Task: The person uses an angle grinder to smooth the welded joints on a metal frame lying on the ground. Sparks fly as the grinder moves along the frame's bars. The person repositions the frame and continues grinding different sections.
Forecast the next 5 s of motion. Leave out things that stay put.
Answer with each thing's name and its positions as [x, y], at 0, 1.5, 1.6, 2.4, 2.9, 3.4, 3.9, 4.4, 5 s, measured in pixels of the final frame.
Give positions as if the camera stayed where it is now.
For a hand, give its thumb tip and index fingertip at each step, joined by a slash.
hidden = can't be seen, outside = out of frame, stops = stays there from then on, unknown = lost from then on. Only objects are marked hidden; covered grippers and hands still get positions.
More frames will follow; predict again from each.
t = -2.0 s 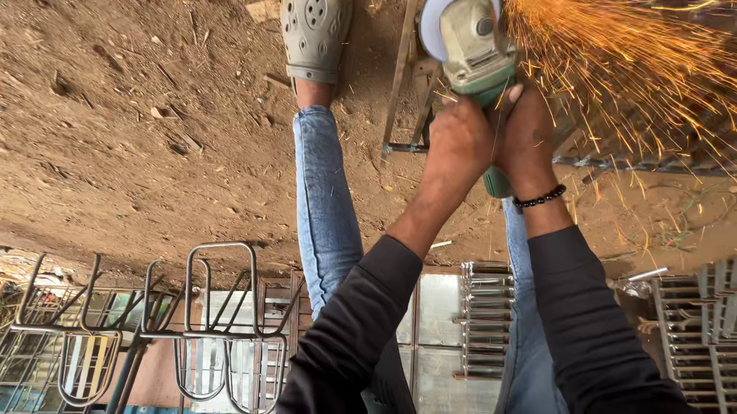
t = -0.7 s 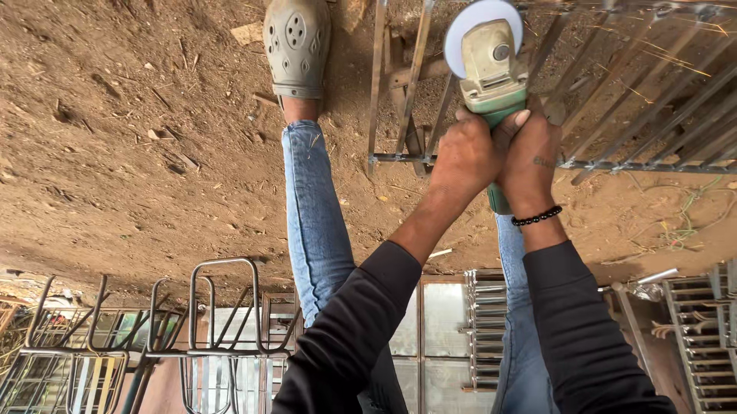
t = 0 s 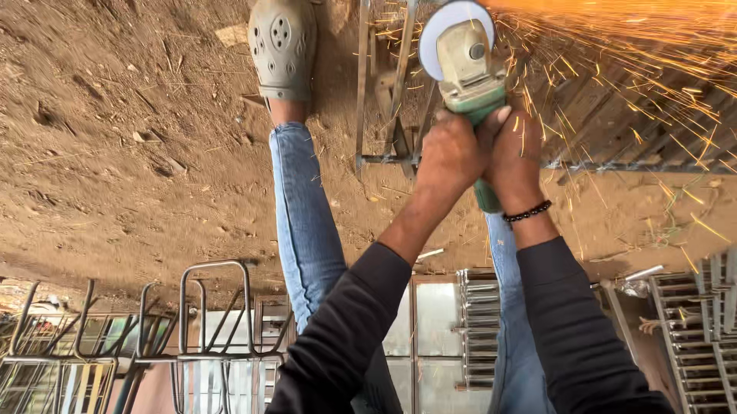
green angle grinder: [474, 98] [479, 89] [481, 95] [472, 83] [480, 109] [502, 88] [498, 97] [491, 92] [494, 81]
left hand: [507, 109]/[454, 121] [513, 110]/[466, 130] [512, 108]/[462, 125] [508, 109]/[468, 132] [513, 123]/[456, 131] [533, 111]/[479, 121] [529, 112]/[477, 118] [521, 110]/[471, 125] [533, 104]/[479, 98]
right hand: [488, 98]/[489, 104] [482, 100]/[495, 95] [483, 96]/[491, 88] [493, 98]/[490, 132] [501, 111]/[496, 131] [516, 91]/[516, 90] [521, 98]/[508, 103] [508, 97]/[506, 97] [510, 91]/[504, 120]

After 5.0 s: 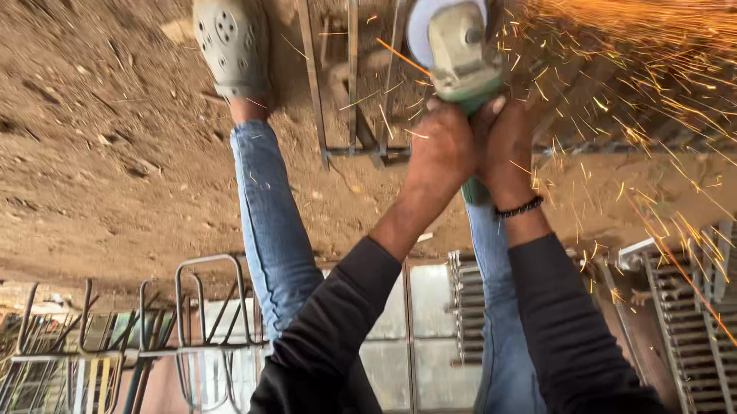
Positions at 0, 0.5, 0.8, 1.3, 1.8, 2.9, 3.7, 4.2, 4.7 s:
green angle grinder: [468, 87] [465, 91] [464, 98] [464, 88] [462, 88] [498, 92] [504, 92] [502, 91] [500, 104]
left hand: [506, 111]/[453, 105] [498, 109]/[462, 132] [496, 107]/[452, 127] [496, 107]/[452, 128] [495, 106]/[457, 127] [527, 114]/[482, 130] [531, 113]/[480, 124] [529, 112]/[481, 128] [523, 121]/[463, 110]
right hand: [485, 97]/[481, 124] [482, 101]/[487, 124] [482, 100]/[476, 111] [483, 98]/[479, 112] [483, 96]/[480, 106] [509, 99]/[509, 99] [517, 96]/[510, 127] [510, 93]/[514, 82] [519, 96]/[506, 124]

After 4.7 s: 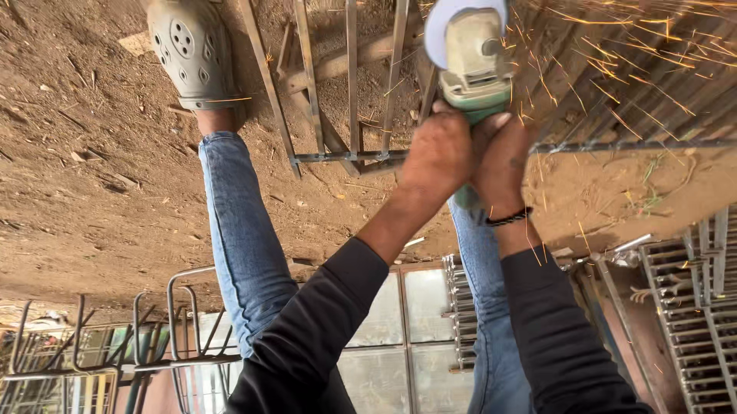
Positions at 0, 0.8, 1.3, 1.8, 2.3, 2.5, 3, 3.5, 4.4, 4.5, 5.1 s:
green angle grinder: [476, 97] [473, 90] [501, 77] [502, 87] [495, 73] [492, 77] [492, 70] [493, 71] [467, 96] [491, 66] [497, 34]
left hand: [498, 114]/[439, 105] [505, 118]/[464, 120] [528, 107]/[476, 114] [531, 101]/[472, 108] [528, 100]/[474, 112] [525, 96]/[476, 115] [525, 91]/[481, 101] [520, 91]/[468, 106] [493, 121]/[446, 132] [516, 90]/[463, 95] [520, 66]/[466, 79]
right hand: [495, 87]/[484, 117] [495, 91]/[486, 117] [509, 89]/[511, 85] [508, 86]/[511, 72] [507, 85]/[499, 97] [506, 83]/[496, 111] [502, 81]/[497, 109] [500, 83]/[495, 102] [487, 106]/[485, 91] [506, 79]/[509, 71] [520, 37]/[519, 33]

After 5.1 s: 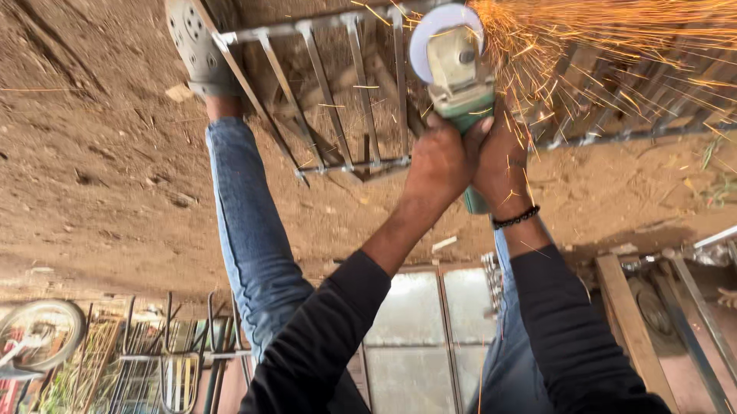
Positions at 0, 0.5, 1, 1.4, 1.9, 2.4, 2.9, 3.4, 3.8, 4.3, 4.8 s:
green angle grinder: [464, 106] [486, 119] [505, 111] [502, 105] [495, 114] [500, 109] [497, 109] [498, 98] [500, 101] [496, 101] [540, 102]
left hand: [486, 129]/[447, 138] [504, 141]/[455, 143] [527, 131]/[483, 134] [524, 130]/[484, 145] [517, 132]/[481, 147] [525, 128]/[484, 133] [524, 126]/[479, 136] [523, 125]/[485, 142] [528, 127]/[491, 144] [521, 117]/[482, 133] [557, 123]/[511, 122]
right hand: [477, 113]/[481, 105] [499, 123]/[494, 115] [507, 116]/[516, 109] [507, 123]/[514, 112] [499, 120]/[508, 109] [514, 114]/[513, 102] [507, 118]/[511, 112] [506, 116]/[511, 132] [521, 114]/[509, 111] [500, 115]/[509, 104] [549, 110]/[543, 115]

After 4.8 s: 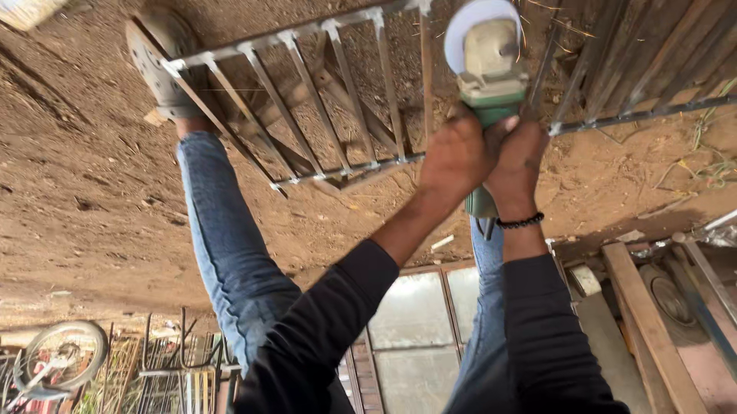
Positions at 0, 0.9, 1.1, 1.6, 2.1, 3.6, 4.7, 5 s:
green angle grinder: [493, 101] [487, 97] [484, 103] [495, 101] [507, 77] [511, 79] [515, 76] [509, 81]
left hand: [509, 120]/[469, 122] [505, 117]/[471, 126] [504, 118]/[469, 129] [519, 117]/[476, 123] [527, 107]/[482, 117] [531, 105]/[486, 105] [533, 104]/[486, 113] [529, 108]/[489, 118]
right hand: [500, 109]/[499, 112] [498, 107]/[505, 94] [491, 107]/[486, 97] [501, 111]/[499, 122] [497, 97]/[521, 83] [517, 87]/[510, 78] [517, 84]/[520, 79] [512, 87]/[506, 88]

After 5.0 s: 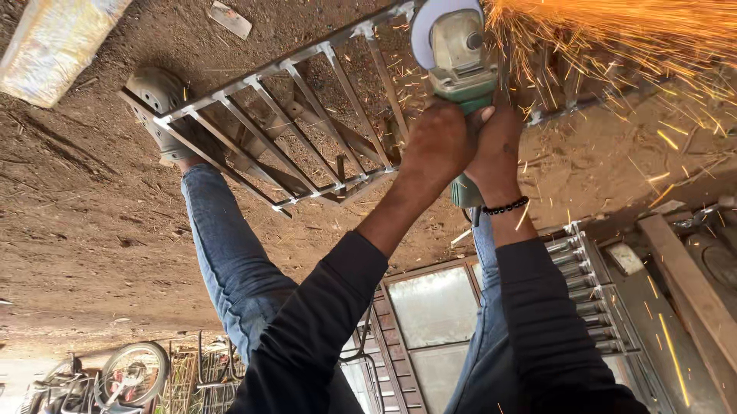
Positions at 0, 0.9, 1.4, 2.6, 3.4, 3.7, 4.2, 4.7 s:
green angle grinder: [465, 90] [462, 94] [497, 139] [205, 236] [640, 27] outside outside outside
left hand: [488, 111]/[457, 123] [487, 117]/[455, 125] [466, 250]/[445, 200] [254, 368]/[250, 351] [256, 329]/[254, 315] [257, 310]/[256, 298] [266, 300]/[268, 289] [318, 285]/[318, 279]
right hand: [464, 97]/[463, 96] [456, 112]/[457, 127] [473, 158]/[473, 143] [189, 263]/[195, 235] [616, 55]/[585, 7] outside outside outside

